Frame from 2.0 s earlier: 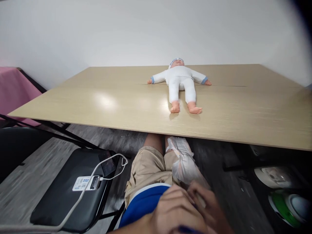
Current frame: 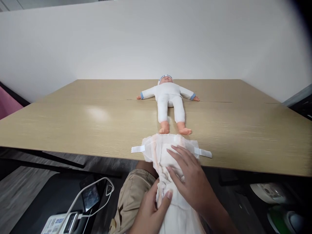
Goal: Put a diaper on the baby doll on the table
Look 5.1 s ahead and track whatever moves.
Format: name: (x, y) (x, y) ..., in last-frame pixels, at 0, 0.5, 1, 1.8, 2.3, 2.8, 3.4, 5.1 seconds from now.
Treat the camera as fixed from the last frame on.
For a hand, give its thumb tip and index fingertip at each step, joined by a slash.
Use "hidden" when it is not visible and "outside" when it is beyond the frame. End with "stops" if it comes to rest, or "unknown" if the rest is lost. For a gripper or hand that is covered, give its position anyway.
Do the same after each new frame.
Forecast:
baby doll in white outfit: (169, 94) (169, 94) (168, 94) (168, 89) (165, 88) (164, 93) (164, 96) (163, 104)
white disposable diaper: (173, 179) (171, 156) (170, 161) (166, 127) (165, 121) (164, 114) (164, 114) (164, 106)
left hand: (171, 191)/(173, 182) (153, 122)/(164, 111) (176, 124)/(180, 122) (176, 79)/(176, 71) (174, 83)/(175, 76) (156, 112)/(163, 102) (147, 117)/(158, 117) (157, 91)/(157, 95)
right hand: (171, 165)/(167, 151) (167, 159)/(159, 143) (165, 162)/(158, 142) (158, 110)/(155, 104) unknown

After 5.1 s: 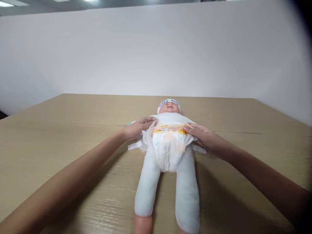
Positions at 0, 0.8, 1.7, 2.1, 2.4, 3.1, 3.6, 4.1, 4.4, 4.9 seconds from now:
white disposable diaper: (169, 146) (169, 149) (166, 153) (167, 150) (165, 149) (163, 154) (165, 150) (169, 149) (169, 150) (170, 155)
left hand: (159, 122)/(158, 125) (193, 145)/(188, 129) (185, 142)/(185, 133) (177, 137)/(177, 121) (147, 138)/(153, 127) (141, 128)/(131, 138) (155, 130)/(146, 127) (153, 135)/(163, 131) (155, 143)/(166, 132) (159, 167)/(163, 160)
right hand: (183, 126)/(178, 130) (200, 151)/(206, 153) (179, 129)/(186, 136) (187, 144)/(180, 130) (184, 150)/(174, 131) (150, 138)/(159, 138) (155, 129)/(162, 137) (186, 128)/(190, 129) (182, 148)/(175, 132) (183, 185)/(171, 176)

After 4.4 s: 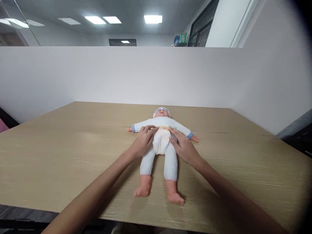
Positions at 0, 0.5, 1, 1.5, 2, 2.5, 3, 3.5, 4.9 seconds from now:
baby doll in white outfit: (161, 134) (161, 134) (161, 134) (161, 134) (161, 134) (161, 134) (161, 134) (162, 135) outside
white disposable diaper: (162, 140) (161, 140) (162, 141) (163, 140) (163, 141) (162, 143) (162, 142) (163, 142) outside
left hand: (153, 135)/(160, 129) (155, 146)/(158, 144) (160, 151)/(152, 152) (159, 151)/(154, 153) (159, 151)/(153, 143) (160, 151)/(156, 151) (156, 144)/(154, 146) (145, 134)/(141, 126) unknown
right hand: (169, 137)/(166, 129) (167, 151)/(161, 150) (163, 153)/(169, 157) (164, 155)/(166, 153) (166, 154)/(170, 154) (166, 153)/(168, 153) (168, 148)/(172, 149) (179, 137)/(182, 127) outside

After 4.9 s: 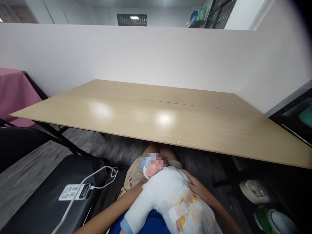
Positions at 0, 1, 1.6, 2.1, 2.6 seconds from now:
white disposable diaper: (192, 213) (196, 219) (188, 214) (187, 206) (186, 208)
right hand: (181, 181)/(175, 172) (184, 177)/(177, 169) (177, 181)/(173, 172) (184, 178)/(180, 177) (184, 183)/(181, 184)

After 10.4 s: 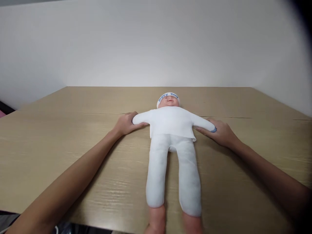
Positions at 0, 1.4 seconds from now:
baby doll in white outfit: (172, 135) (168, 114)
left hand: (147, 124)/(138, 120) (137, 113)/(134, 107)
right hand: (197, 128)/(204, 128) (198, 115)/(200, 110)

